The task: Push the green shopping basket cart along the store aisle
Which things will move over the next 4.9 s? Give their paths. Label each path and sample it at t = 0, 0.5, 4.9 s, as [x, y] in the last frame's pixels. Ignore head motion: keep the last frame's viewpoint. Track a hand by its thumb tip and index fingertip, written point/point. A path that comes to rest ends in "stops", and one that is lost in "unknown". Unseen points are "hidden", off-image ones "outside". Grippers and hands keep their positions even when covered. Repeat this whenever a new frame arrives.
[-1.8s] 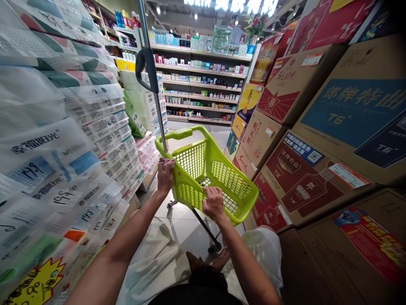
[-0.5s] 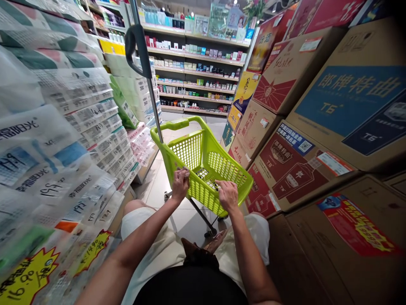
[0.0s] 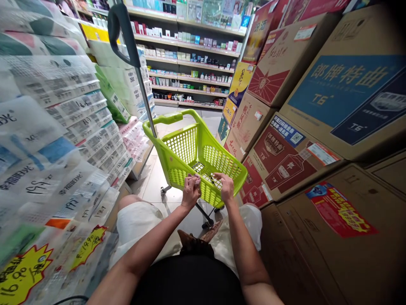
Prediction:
green shopping basket cart: [195, 158] [196, 158] [184, 162]
pinkish cleaning cloth: [193, 179] [206, 188] [165, 172]
left hand: [195, 182]/[197, 178] [211, 195]/[214, 190] [168, 174]/[160, 171]
right hand: [221, 180]/[213, 176] [234, 183]/[225, 179] [221, 188]/[216, 187]

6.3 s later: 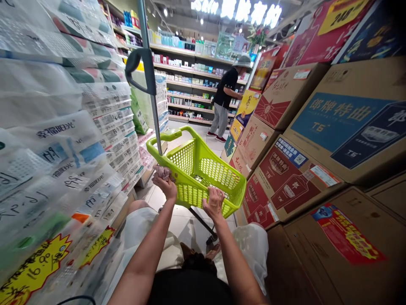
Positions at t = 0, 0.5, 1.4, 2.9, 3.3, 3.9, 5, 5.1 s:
green shopping basket cart: [195, 171] [195, 171] [197, 169] [204, 172] [203, 172] [203, 172] [210, 173] [211, 173]
pinkish cleaning cloth: [162, 174] [163, 174] hidden hidden hidden hidden [181, 164] [181, 164]
right hand: [208, 199]/[207, 189] [207, 199]/[205, 189] [209, 197]/[208, 189] [225, 194]/[223, 188] [211, 191]/[208, 183] [212, 191]/[210, 185] [220, 189]/[219, 186] [220, 189]/[220, 185]

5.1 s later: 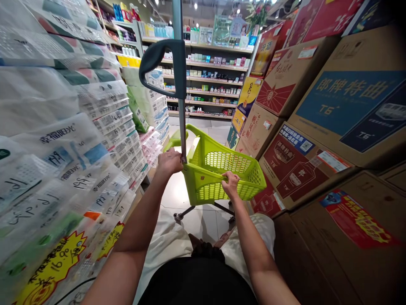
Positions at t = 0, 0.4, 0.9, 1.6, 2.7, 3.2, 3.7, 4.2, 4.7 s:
pinkish cleaning cloth: [182, 159] [182, 164] [184, 162] [183, 169] hidden [181, 165] [188, 178] [192, 180] [194, 173]
left hand: [181, 162]/[180, 161] [181, 169]/[181, 161] [182, 168]/[181, 161] [175, 175]/[180, 161] unknown
right hand: [224, 182]/[223, 178] [216, 185]/[215, 174] [207, 184]/[205, 172] [209, 186]/[207, 174] [209, 187]/[208, 175] [209, 186]/[208, 175] [210, 186]/[208, 175] [210, 187]/[209, 175] [216, 187]/[209, 175]

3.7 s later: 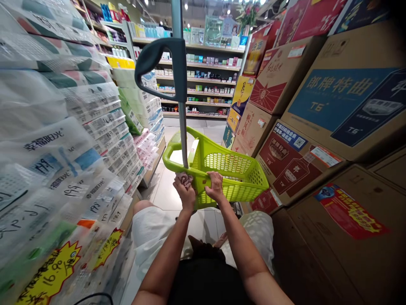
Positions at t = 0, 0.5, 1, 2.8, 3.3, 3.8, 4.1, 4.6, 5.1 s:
green shopping basket cart: [213, 168] [213, 167] [213, 168] [206, 163] [205, 164] [204, 165] [205, 162] stops
pinkish cleaning cloth: [184, 180] [189, 181] [190, 175] [169, 159] [175, 164] [182, 169] [187, 172] [193, 174] [181, 169]
left hand: [189, 188]/[180, 177] [195, 192]/[184, 180] [193, 184]/[194, 172] [169, 170]/[175, 161] unknown
right hand: [207, 187]/[205, 175] [207, 187]/[205, 176] [213, 188]/[206, 175] [213, 172]/[208, 176] [217, 172]/[213, 176] [220, 171]/[217, 175] [222, 170]/[219, 174] [227, 173]/[224, 172] [214, 177]/[207, 180]

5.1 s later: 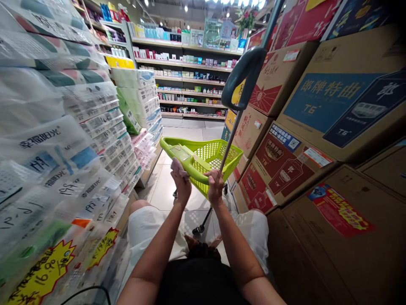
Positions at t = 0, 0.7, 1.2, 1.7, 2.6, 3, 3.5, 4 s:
pinkish cleaning cloth: [179, 169] [181, 162] [173, 151] [194, 155] [190, 154] [188, 157] [179, 156] [176, 159]
left hand: [185, 175]/[175, 161] [176, 170]/[181, 155] [173, 155]/[179, 150] [191, 154]/[195, 152] [194, 163]/[200, 159] [188, 163]/[195, 156] [179, 158]/[182, 160] [178, 162]/[183, 161]
right hand: [211, 177]/[204, 179] [219, 177]/[212, 180] [220, 178]/[214, 180] [220, 176]/[213, 179] [230, 178]/[223, 180] [235, 176]/[229, 180] [221, 176]/[219, 173] [233, 172]/[229, 173]

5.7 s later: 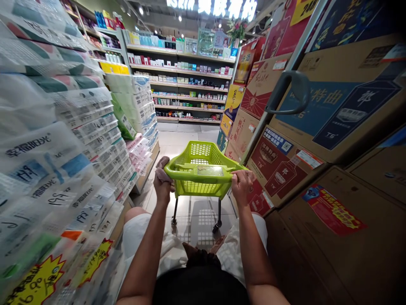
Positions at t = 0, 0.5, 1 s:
green shopping basket cart: [201, 168] [204, 168] [213, 167]
pinkish cleaning cloth: hidden [167, 172] [183, 179]
right hand: [235, 176]/[231, 178] [239, 175]/[234, 177] [228, 180]/[221, 174]

